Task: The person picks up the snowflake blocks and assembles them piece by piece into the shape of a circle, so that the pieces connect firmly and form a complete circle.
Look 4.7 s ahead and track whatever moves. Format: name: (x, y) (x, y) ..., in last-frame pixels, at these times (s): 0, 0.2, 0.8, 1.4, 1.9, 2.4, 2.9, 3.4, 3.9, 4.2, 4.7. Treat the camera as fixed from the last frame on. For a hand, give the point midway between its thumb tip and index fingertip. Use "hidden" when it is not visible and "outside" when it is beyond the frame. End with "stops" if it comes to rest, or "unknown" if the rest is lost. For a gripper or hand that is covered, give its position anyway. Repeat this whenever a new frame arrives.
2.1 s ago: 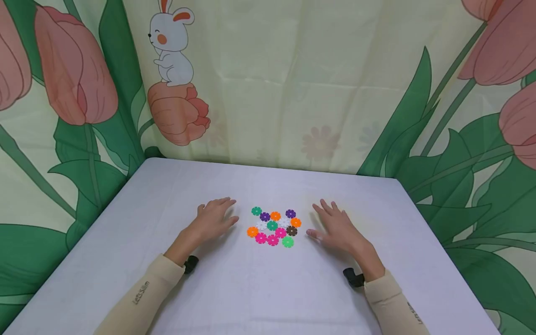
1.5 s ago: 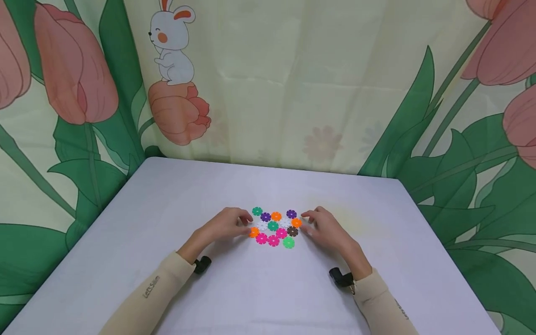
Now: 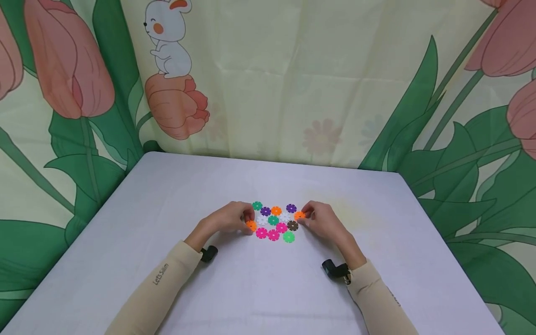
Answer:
orange snowflake block: (251, 225) (252, 224) (257, 217) (262, 215) (265, 218) (268, 220) stops
orange snowflake block: (300, 216) (301, 217) (302, 218) (299, 215) (284, 220) (280, 223) stops
left hand: (254, 228) (253, 228) (257, 221) (262, 221) (265, 222) (268, 224) stops
right hand: (303, 218) (306, 218) (307, 220) (305, 219) (289, 224) (286, 226) stops

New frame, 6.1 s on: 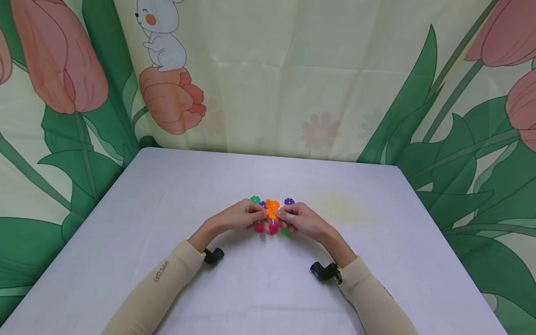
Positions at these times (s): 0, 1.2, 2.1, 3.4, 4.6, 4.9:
right hand: (282, 222) (296, 217) (299, 222) (297, 217) (285, 221) (285, 221)

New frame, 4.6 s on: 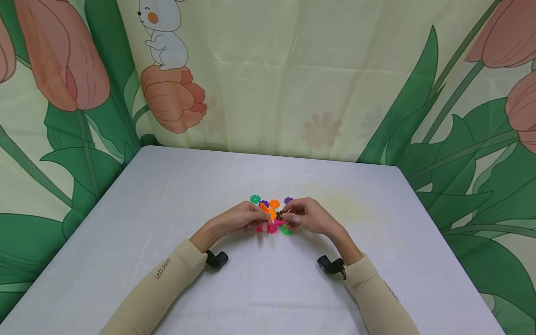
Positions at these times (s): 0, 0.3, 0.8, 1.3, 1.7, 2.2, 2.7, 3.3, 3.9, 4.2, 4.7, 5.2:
right hand: (285, 219) (285, 220) (284, 218) (283, 218) (282, 217) (282, 216) (281, 216) (287, 223) (289, 234) (291, 233) stops

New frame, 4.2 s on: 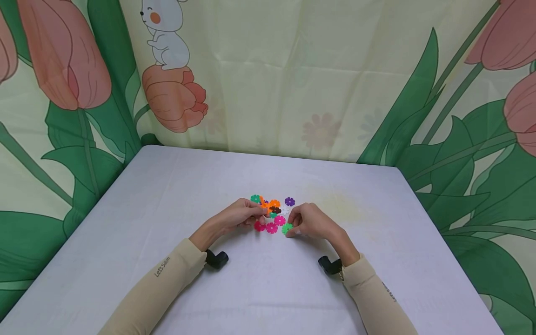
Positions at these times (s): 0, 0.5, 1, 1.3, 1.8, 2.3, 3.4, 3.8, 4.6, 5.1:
light green snowflake block: (287, 229) (288, 228) (288, 227) (289, 221) (286, 215) (285, 214) (284, 211) (283, 211) stops
right hand: (291, 232) (292, 234) (294, 232) (294, 225) (293, 221) (291, 220) (290, 218) (288, 216) stops

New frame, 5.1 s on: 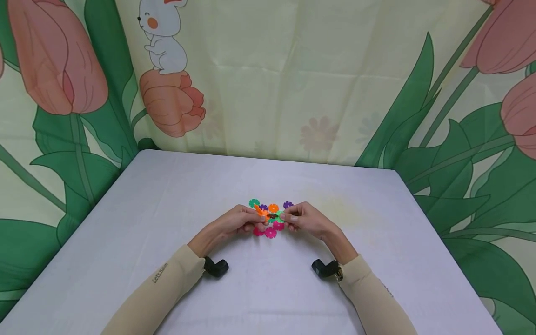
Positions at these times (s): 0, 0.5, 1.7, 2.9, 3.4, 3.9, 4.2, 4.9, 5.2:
orange snowflake block: (258, 209) (260, 210) (260, 206) (261, 197) stops
orange snowflake block: (263, 214) (265, 215) (265, 213) (261, 204) stops
brown snowflake block: (271, 216) (273, 217) (273, 217) (267, 210) (264, 209) stops

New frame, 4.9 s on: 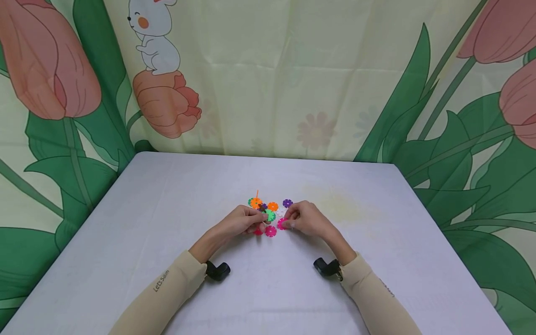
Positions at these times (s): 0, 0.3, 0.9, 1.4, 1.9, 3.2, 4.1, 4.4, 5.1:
pink snowflake block: (282, 223) (284, 224) (284, 223) (279, 216) (276, 216) (275, 216) (274, 217) (272, 217) (272, 212)

